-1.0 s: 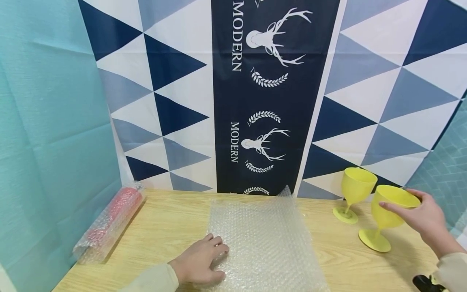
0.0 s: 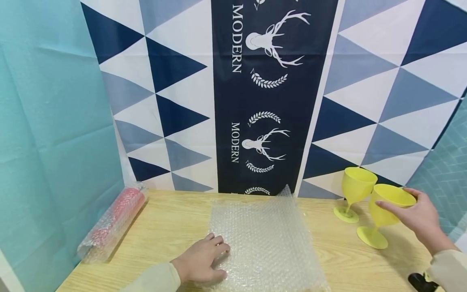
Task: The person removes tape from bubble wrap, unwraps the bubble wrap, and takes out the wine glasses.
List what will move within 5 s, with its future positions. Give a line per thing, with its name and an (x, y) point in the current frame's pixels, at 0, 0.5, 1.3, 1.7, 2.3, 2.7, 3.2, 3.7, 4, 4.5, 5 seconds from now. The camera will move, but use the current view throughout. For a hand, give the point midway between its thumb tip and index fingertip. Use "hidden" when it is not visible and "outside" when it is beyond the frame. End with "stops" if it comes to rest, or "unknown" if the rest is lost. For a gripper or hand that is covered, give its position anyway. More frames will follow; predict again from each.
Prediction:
left hand: (236, 263) (232, 259) (232, 258) (233, 258) (233, 259) (233, 259) (233, 259) (233, 259) (233, 259) (232, 254) (230, 236)
right hand: (405, 194) (405, 195) (387, 176) (330, 185) (269, 273) (280, 278) (297, 268) stops

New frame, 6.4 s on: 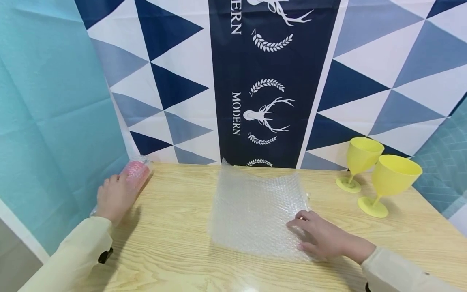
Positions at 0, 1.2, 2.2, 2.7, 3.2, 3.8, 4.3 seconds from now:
red plastic wine glass: (133, 176) (134, 181) (134, 184) (137, 185) (152, 187) (167, 190) (168, 189)
clear bubble wrap sheet: (131, 182) (132, 190) (134, 190) (137, 191) (151, 194) (165, 197) (168, 197)
left hand: (137, 180) (135, 190) (134, 192) (141, 198) (153, 200) (168, 202) (171, 201)

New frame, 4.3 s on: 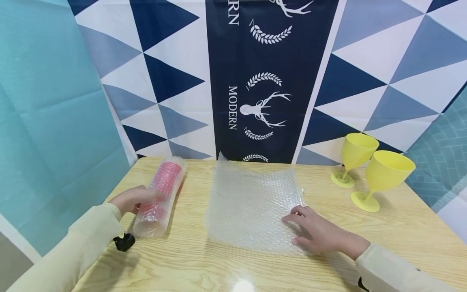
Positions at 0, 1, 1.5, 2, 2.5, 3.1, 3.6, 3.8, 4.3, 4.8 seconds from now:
red plastic wine glass: (163, 185) (183, 162) (207, 151) (240, 159) (254, 183) (264, 188) (262, 192) (259, 192) stops
clear bubble wrap sheet: (162, 194) (181, 174) (207, 163) (242, 172) (257, 198) (266, 203) (264, 204) stops
left hand: (165, 197) (188, 173) (215, 166) (252, 170) (263, 195) (268, 197) (265, 205) (265, 209) stops

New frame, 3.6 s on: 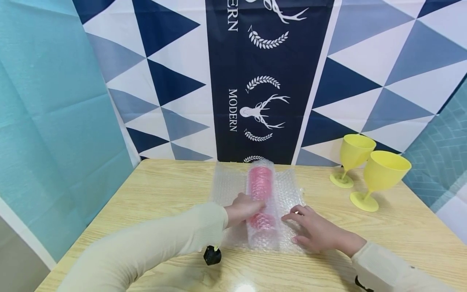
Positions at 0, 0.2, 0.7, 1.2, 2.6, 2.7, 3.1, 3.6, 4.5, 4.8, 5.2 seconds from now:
right hand: (296, 229) (296, 229) (297, 229) (297, 222) (270, 173) (269, 172) (269, 173) (267, 174) (272, 171) stops

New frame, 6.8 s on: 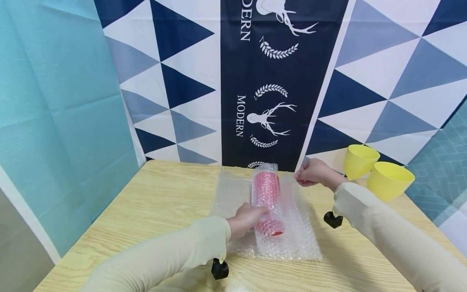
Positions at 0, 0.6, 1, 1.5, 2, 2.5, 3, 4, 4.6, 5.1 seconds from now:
red plastic wine glass: (267, 195) (268, 196) (268, 196) (267, 196) (267, 195) (267, 195) (268, 195) (269, 185) (261, 196) (256, 197)
left hand: (271, 212) (270, 212) (269, 212) (268, 211) (268, 211) (268, 211) (266, 204) (283, 203) (269, 200) (258, 205)
right hand: (303, 180) (297, 191) (291, 214) (290, 223) (293, 226) (299, 230) stops

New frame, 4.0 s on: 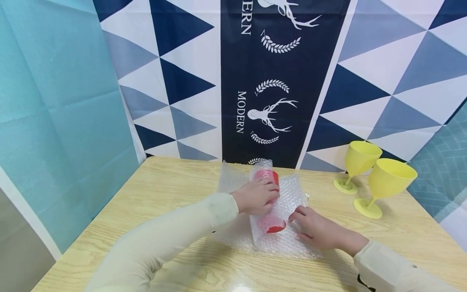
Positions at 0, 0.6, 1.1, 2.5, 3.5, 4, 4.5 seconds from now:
red plastic wine glass: (270, 182) (261, 193) (257, 195) (254, 192) stops
left hand: (284, 200) (270, 198) (259, 203) (239, 227) (231, 228) stops
right hand: (300, 230) (301, 230) (301, 229) (300, 230) (298, 230) (296, 228) (294, 218)

